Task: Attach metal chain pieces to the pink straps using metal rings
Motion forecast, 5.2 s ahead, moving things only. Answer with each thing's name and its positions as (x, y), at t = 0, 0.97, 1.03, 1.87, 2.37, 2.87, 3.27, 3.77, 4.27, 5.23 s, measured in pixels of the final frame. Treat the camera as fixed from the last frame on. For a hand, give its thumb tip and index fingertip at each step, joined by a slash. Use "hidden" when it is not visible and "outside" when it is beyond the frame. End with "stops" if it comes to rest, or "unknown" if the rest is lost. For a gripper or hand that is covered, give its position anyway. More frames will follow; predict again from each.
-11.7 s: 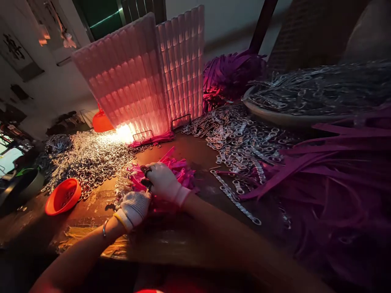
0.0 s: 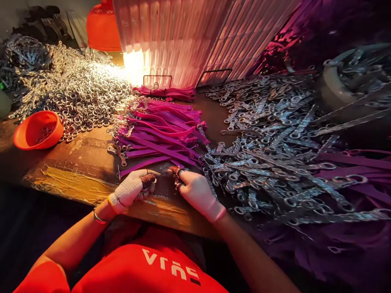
pink strap with clasp: hidden hidden hidden hidden hidden (155, 160) (161, 159) (160, 161) (152, 187) (165, 205)
handful of metal rings: (147, 189) hidden hidden (171, 194) (165, 200) (157, 207) hidden hidden hidden hidden
left hand: (152, 174)/(158, 175) (175, 197)/(168, 203) (175, 201)/(167, 208) (182, 184)/(176, 192) (190, 163)/(190, 161) (177, 190)/(170, 199) (174, 196)/(168, 202) (170, 200)/(168, 206) unknown
right hand: (178, 180)/(170, 173) (178, 203)/(179, 212) (174, 205)/(177, 214) (187, 200)/(185, 202) (214, 191)/(207, 185) (185, 205)/(180, 203) (182, 200)/(180, 200) (181, 204)/(179, 200) (187, 201)/(192, 200) (174, 197)/(162, 182)

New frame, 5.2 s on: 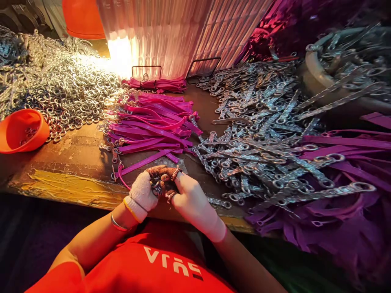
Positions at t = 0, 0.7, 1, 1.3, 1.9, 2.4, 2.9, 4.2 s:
pink strap with clasp: (143, 163) (143, 163) (143, 163) (143, 163) (143, 163) (143, 163) (128, 170) (140, 170)
handful of metal rings: hidden hidden (140, 171) (146, 187) (156, 189) (162, 192) (155, 175) hidden
right hand: (170, 190)/(158, 176) (157, 177)/(146, 173) (149, 162)/(147, 155) (152, 162)/(155, 154) (178, 175)/(176, 179) (180, 185)/(181, 186) (181, 164)/(176, 160) (190, 184)/(180, 182)

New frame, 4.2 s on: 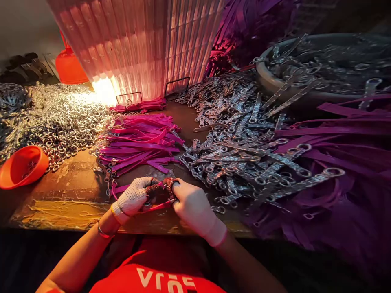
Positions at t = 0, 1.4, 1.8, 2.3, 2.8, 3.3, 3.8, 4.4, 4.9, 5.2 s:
pink strap with clasp: (125, 188) (140, 184) (155, 198) (147, 197) (137, 194) (115, 194) stops
metal chain piece: (171, 185) (173, 193) (184, 194) (182, 199) (174, 203) (171, 194) stops
left hand: (164, 185)/(160, 195) (167, 201)/(169, 207) (138, 199)/(148, 198) (113, 195)/(119, 193) (105, 196)/(109, 197) (149, 185)/(159, 188) (153, 184)/(160, 180) (150, 184)/(155, 193) (148, 186)/(149, 189) (166, 164)/(169, 162)
right hand: (179, 196)/(170, 194) (184, 203)/(178, 201) (188, 205)/(188, 200) (189, 206)/(186, 190) (191, 209)/(183, 200) (191, 169)/(188, 166) (153, 190)/(148, 180) (163, 192)/(150, 181) (162, 193)/(163, 192) (186, 182)/(183, 184)

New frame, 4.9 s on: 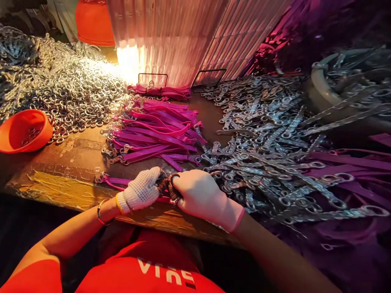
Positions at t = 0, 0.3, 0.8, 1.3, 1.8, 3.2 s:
pink strap with clasp: hidden (153, 150) (152, 148) (154, 157) (152, 159) (153, 178)
left hand: (161, 180)/(162, 183) (185, 159)/(186, 158) (182, 170)/(181, 178) (172, 182)/(163, 194) (171, 192)/(167, 198) (126, 172)/(131, 171)
right hand: (175, 190)/(176, 189) (205, 184)/(199, 185) (197, 190)/(184, 179) (183, 197)/(177, 195) (180, 195)/(174, 193) (188, 198)/(189, 196)

